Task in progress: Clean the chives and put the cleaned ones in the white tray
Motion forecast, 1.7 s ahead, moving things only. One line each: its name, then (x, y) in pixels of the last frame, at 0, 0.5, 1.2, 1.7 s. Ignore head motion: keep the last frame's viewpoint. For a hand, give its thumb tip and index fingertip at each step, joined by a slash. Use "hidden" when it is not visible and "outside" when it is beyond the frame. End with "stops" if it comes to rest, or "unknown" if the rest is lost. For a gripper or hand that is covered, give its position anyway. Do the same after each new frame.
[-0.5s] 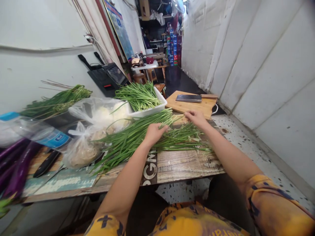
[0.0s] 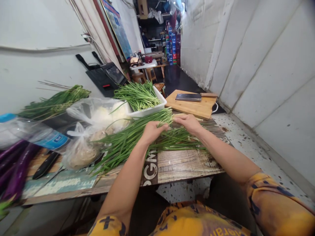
small bunch of green chives: (166, 123) (143, 119) (147, 115) (169, 124)
left hand: (168, 126)/(167, 130) (147, 112)/(148, 111) (149, 114)/(147, 109) (172, 126)/(172, 125)
right hand: (174, 117)/(172, 120) (172, 124)/(172, 125) (174, 123)/(173, 121) (175, 121)/(175, 124)

